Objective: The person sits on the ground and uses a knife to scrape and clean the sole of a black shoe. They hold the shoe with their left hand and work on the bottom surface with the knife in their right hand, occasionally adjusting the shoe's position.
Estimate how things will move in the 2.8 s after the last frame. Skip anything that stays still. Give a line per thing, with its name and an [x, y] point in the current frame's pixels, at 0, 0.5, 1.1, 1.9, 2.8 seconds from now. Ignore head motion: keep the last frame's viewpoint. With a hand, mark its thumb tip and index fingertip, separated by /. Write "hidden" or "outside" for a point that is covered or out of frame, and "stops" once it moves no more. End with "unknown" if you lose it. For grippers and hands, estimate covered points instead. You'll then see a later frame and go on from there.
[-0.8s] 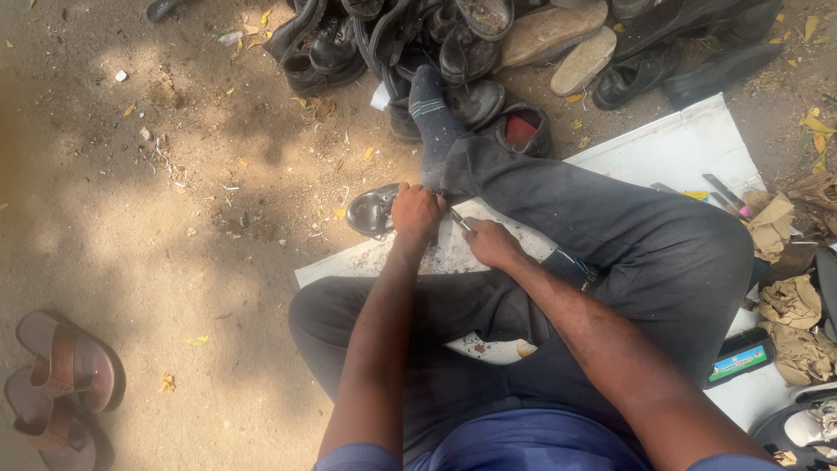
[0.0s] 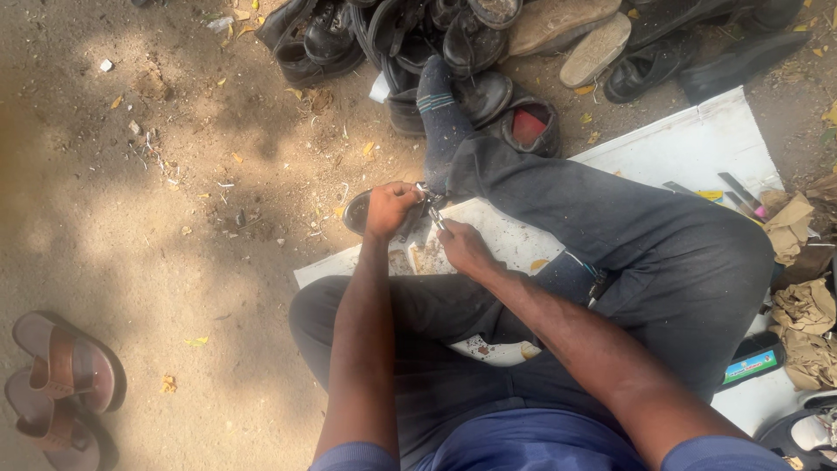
black leather shoe: [395, 212] [397, 210] [406, 207] [417, 212] [427, 212]
metal knife: [434, 216] [426, 237] [421, 250] [494, 231] [477, 244]
left hand: [420, 195]/[422, 197] [399, 183]/[402, 182] [400, 188]/[392, 195] [434, 192]/[421, 188] [421, 184]/[430, 201]
right hand: [440, 231]/[444, 236] [433, 261]/[434, 252] [431, 268]/[433, 266] [508, 262]/[506, 259] [487, 260]/[485, 257]

